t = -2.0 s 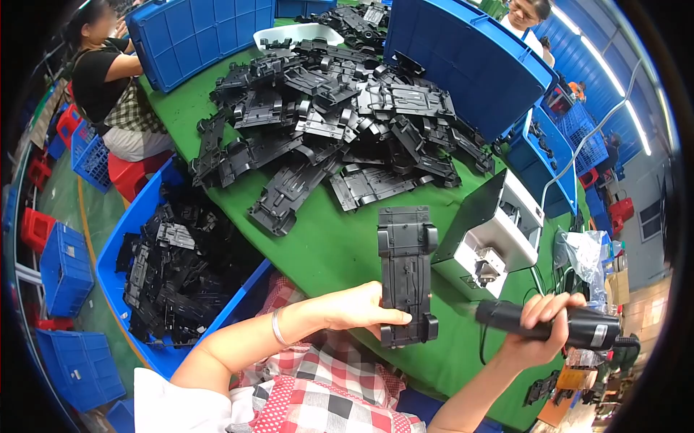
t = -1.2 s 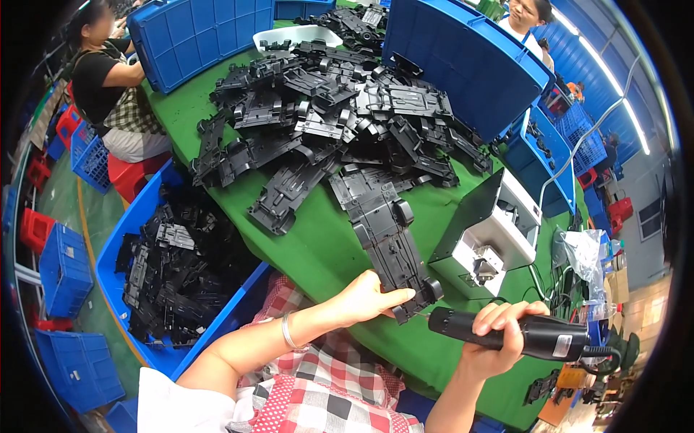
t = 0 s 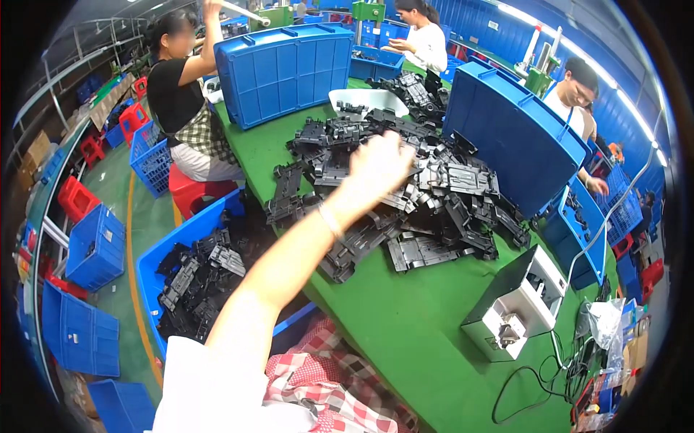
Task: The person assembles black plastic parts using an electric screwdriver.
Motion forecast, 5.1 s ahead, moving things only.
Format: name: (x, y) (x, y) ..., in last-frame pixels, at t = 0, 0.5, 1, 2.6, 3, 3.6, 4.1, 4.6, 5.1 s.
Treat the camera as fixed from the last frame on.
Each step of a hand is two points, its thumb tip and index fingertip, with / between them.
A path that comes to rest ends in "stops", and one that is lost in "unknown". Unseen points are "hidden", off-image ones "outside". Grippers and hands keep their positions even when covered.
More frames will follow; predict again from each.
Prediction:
black electric screwdriver: hidden hidden (573, 412) (536, 369) (551, 380) (575, 369) (541, 364) (520, 362) (529, 381)
black plastic toy car chassis: hidden (380, 128) (470, 256) (431, 374) (426, 382) (429, 380) (426, 378) (426, 379) (445, 369)
left hand: (424, 157)/(408, 155) (420, 140)/(388, 111) (468, 281)/(463, 205) (456, 357)/(458, 352) (457, 360)/(460, 357) (455, 363)/(457, 360) stops
right hand: outside outside (582, 400)/(598, 384) (532, 351)/(555, 342) (549, 366)/(568, 355) (576, 346)/(594, 339) (545, 350)/(563, 338) (509, 343)/(529, 337) (535, 372)/(548, 355)

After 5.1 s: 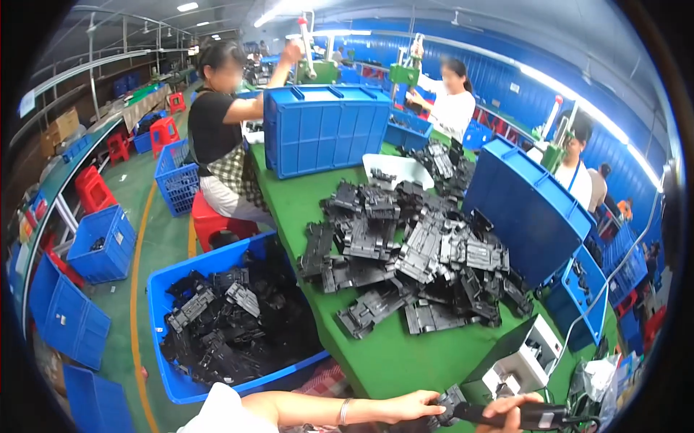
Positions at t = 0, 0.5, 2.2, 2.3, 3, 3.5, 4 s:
black plastic toy car chassis: (436, 415) (446, 386) (419, 400) (419, 401) (415, 401) (493, 389) (501, 401)
left hand: (445, 411)/(446, 408) (446, 393)/(448, 384) (433, 389)/(439, 384) (434, 389)/(440, 384) (433, 389)/(438, 386) (502, 366)/(506, 352) (511, 382)/(515, 362)
right hand: (520, 408)/(531, 395) (542, 419)/(538, 414) (523, 421)/(522, 413) (523, 421)/(522, 413) (523, 420)/(522, 413) (504, 429)/(507, 415) (491, 428)/(500, 414)

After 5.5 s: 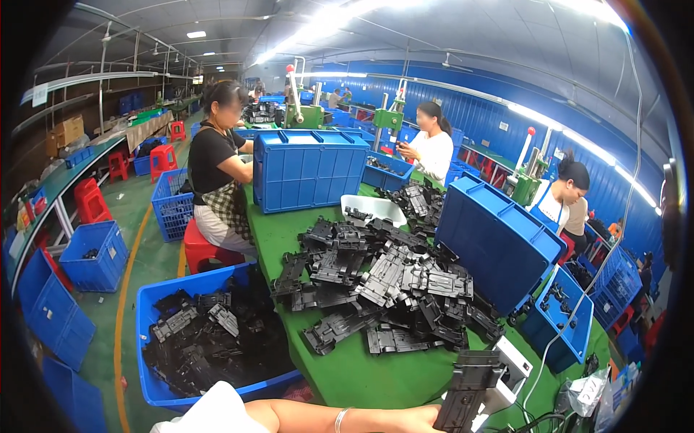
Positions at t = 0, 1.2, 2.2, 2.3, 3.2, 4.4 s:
black electric screwdriver: hidden outside (483, 431) (480, 432) (511, 414) (550, 392)
black plastic toy car chassis: (466, 395) (403, 406) (404, 403) (404, 404) (406, 404) (402, 400)
left hand: outside outside/(412, 428) (410, 429)/(414, 428) stops
right hand: outside (527, 419)/(550, 409) (476, 420)/(497, 413) (473, 421)/(493, 413) (509, 397)/(526, 391) (551, 373)/(569, 370)

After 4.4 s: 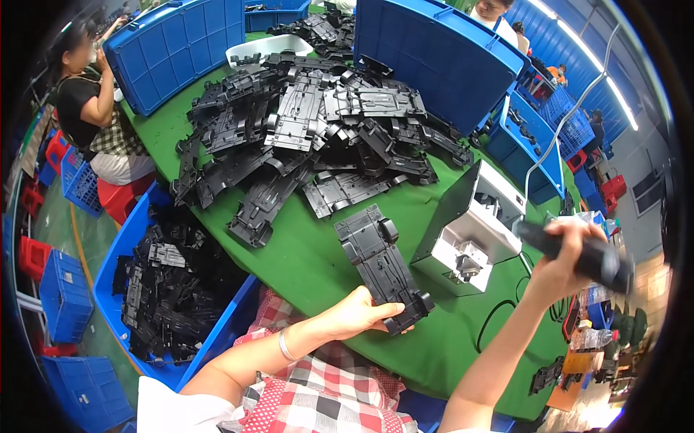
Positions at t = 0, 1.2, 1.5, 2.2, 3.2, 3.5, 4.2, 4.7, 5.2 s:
black electric screwdriver: (573, 251) (488, 336) (483, 343) hidden hidden hidden hidden hidden (467, 308)
black plastic toy car chassis: (383, 270) (382, 269) (382, 269) (397, 267) hidden hidden hidden hidden hidden
black plastic toy car chassis: hidden hidden hidden hidden hidden hidden hidden (319, 92) (424, 232)
left hand: (403, 305)/(410, 304) (405, 306)/(411, 301) (406, 308)/(411, 302) (413, 310)/(405, 318) (288, 183)/(254, 153) (324, 189)/(296, 156) (319, 126)/(289, 97) (326, 108)/(316, 82) (400, 288)/(405, 230)
right hand: (571, 224)/(590, 224) (479, 324)/(503, 306) (469, 331)/(497, 314) (452, 351)/(482, 334) unknown

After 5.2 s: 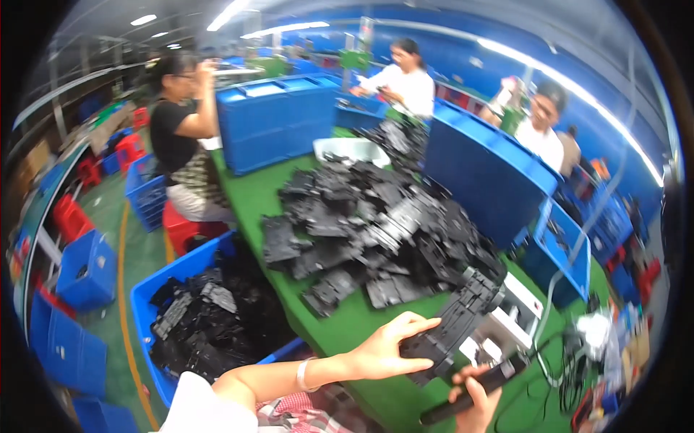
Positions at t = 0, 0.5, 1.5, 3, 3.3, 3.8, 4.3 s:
black electric screwdriver: (477, 388) (477, 393) hidden (523, 393) (521, 388) (523, 385) (532, 381)
black plastic toy car chassis: (453, 325) (436, 392) (404, 408) (411, 396) (422, 387) (423, 387) (427, 384)
left hand: (428, 363)/(440, 322) (433, 378)/(438, 346) (430, 384)/(432, 378) (430, 385)/(432, 376) (432, 383)/(434, 375) stops
right hand: (472, 379)/(479, 369) (452, 395)/(464, 386) unknown

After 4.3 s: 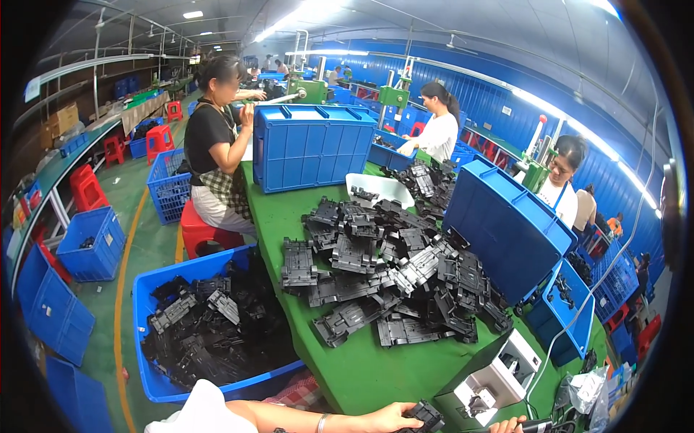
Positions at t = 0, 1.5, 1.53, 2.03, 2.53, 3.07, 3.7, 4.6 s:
black electric screwdriver: (520, 429) outside outside outside (496, 432) outside (530, 390) (528, 386)
black plastic toy car chassis: (419, 422) outside stops
right hand: (523, 425)/(523, 419) (513, 428)/(516, 419) (513, 427)/(516, 419) (512, 428)/(514, 420) (513, 426)/(514, 418) (537, 430)/(550, 421) (524, 379)/(537, 371) (525, 374)/(535, 368)

